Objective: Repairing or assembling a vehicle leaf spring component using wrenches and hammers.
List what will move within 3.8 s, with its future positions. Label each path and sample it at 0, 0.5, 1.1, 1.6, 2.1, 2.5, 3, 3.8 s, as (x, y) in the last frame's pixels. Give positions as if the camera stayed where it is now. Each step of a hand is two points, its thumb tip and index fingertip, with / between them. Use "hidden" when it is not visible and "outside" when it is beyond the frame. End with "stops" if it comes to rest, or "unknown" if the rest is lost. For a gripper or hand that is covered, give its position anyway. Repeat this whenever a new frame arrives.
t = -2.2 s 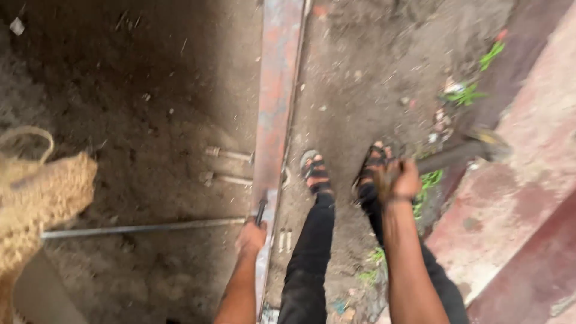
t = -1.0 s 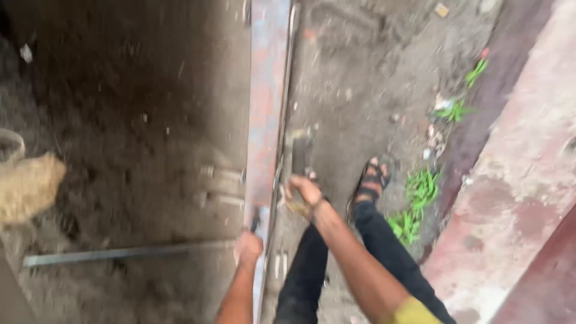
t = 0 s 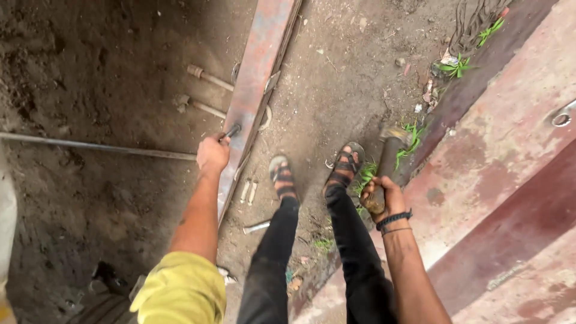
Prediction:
short-handled sledgehammer: (387, 166) (287, 143) (403, 205) (299, 164) (372, 190) (295, 169) (336, 183) (323, 223)
left hand: (228, 138)/(224, 134) (240, 141)/(235, 138) (243, 126)/(237, 118) (245, 119)/(239, 111) (250, 117)/(244, 106) (251, 115)/(247, 105) (250, 118)/(246, 111) (232, 157)/(222, 147)
right hand: (376, 178)/(373, 179) (280, 149)/(278, 154) (348, 192)/(343, 194) (302, 174)/(302, 177) (328, 183)/(320, 183) (292, 179)/(293, 180) (307, 189)/(303, 189) (314, 230)/(312, 231)

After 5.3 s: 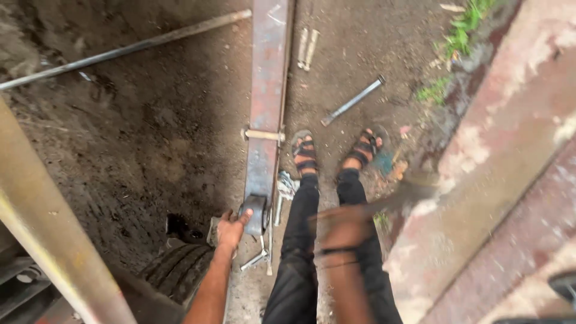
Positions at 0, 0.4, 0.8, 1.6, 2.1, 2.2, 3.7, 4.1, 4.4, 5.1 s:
short-handled sledgehammer: (385, 203) (348, 193) (526, 197) (468, 185) (300, 196) (315, 183) (521, 180) (293, 194) (378, 151) (340, 114)
left hand: (250, 210)/(229, 208) (255, 216)/(226, 209) (256, 219)/(224, 203) (250, 140)/(233, 143) (253, 131)/(245, 144) (253, 133)/(244, 146) (246, 137)/(241, 144) (252, 144)/(240, 150) (268, 146)/(246, 142) (277, 169)/(242, 149)
right hand: (329, 223)/(327, 219) (348, 222)/(341, 215) (473, 196)/(469, 201) (439, 213)/(434, 210) (307, 222)/(299, 223) (324, 218)/(318, 219) (469, 188)/(465, 190) (293, 212)/(289, 219) (381, 182)/(373, 181) (344, 148)/(340, 152)

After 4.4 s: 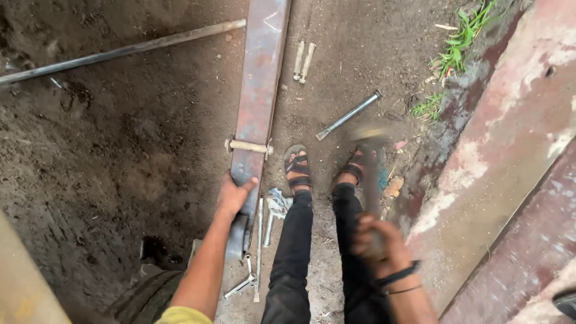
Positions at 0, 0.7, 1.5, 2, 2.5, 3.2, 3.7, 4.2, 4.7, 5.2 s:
short-handled sledgehammer: (372, 189) (328, 153) (293, 158) (461, 152) (298, 150) (326, 140) (351, 115) (433, 20) outside outside
left hand: (257, 179)/(235, 173) (267, 199)/(230, 180) (271, 199)/(232, 186) (277, 197)/(235, 180) (278, 212)/(241, 199) (272, 206)/(231, 195) (256, 190)/(244, 194) (261, 93)/(239, 96) outside outside
right hand: (375, 223)/(367, 221) (335, 189)/(331, 192) (293, 184)/(288, 186) (431, 164)/(431, 165) (299, 144)/(298, 147) (307, 131)/(306, 136) (349, 85)/(349, 90) outside outside outside

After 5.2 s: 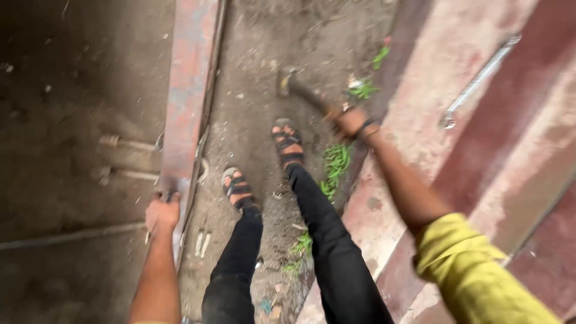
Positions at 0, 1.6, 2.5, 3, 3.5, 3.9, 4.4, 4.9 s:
short-handled sledgehammer: (313, 101) (265, 304) stops
long silver ring wrench: (481, 80) (481, 80) (481, 80) (355, 147) (220, 218) (227, 203) (239, 187) (246, 185)
right hand: (326, 115)/(328, 122) (369, 156)/(378, 152) (455, 90)/(473, 74) (369, 110)/(369, 97) (234, 188)/(237, 187) (245, 183)/(252, 179) (246, 164)/(265, 154) (263, 168)/(271, 164)

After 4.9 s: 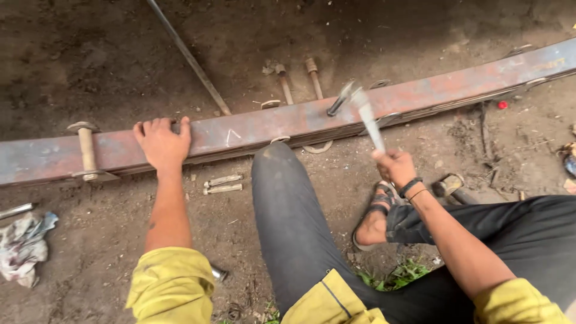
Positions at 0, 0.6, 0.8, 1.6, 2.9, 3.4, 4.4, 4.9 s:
long silver ring wrench: (375, 137) (403, 176) (392, 166) (370, 112) (379, 108) (382, 113) (380, 93) (375, 97)
left hand: (185, 120)/(170, 123) (183, 118)/(168, 122) (184, 119)/(168, 122) (183, 117)/(171, 122) (182, 107)/(169, 112) (182, 108)/(170, 114) (176, 106)/(164, 112) (174, 114)/(163, 122)
right hand: (377, 154)/(381, 162) (390, 180)/(378, 159) (400, 171)/(379, 152) (375, 109)/(384, 117) (396, 122)/(421, 129) (399, 128)/(419, 134) (412, 96)/(423, 90) (395, 90)/(417, 95)

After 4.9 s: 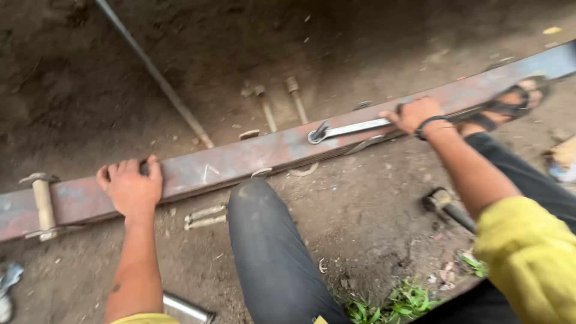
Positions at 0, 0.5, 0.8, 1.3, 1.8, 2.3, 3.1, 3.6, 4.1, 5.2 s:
long silver ring wrench: (364, 126) (363, 140) (370, 120) (362, 107) (358, 103) (373, 115) (362, 107) (371, 128) (384, 123) (385, 115)
left hand: (152, 158)/(140, 165) (158, 136)/(141, 140) (156, 144)/(142, 151) (154, 150)/(140, 159) (168, 130)/(151, 133) (171, 139)/(155, 146) (162, 131)/(143, 139) (168, 137)/(151, 147) (194, 108)/(175, 115) (188, 124)/(167, 133)
right hand: (383, 116)/(405, 118) (374, 163)/(396, 165) (397, 121)/(411, 117) (382, 96)/(404, 97) (383, 90)/(407, 86) (394, 114)/(411, 109) (390, 129)/(408, 118) (392, 135)/(411, 135) (389, 144)/(407, 150) (403, 118)/(426, 117)

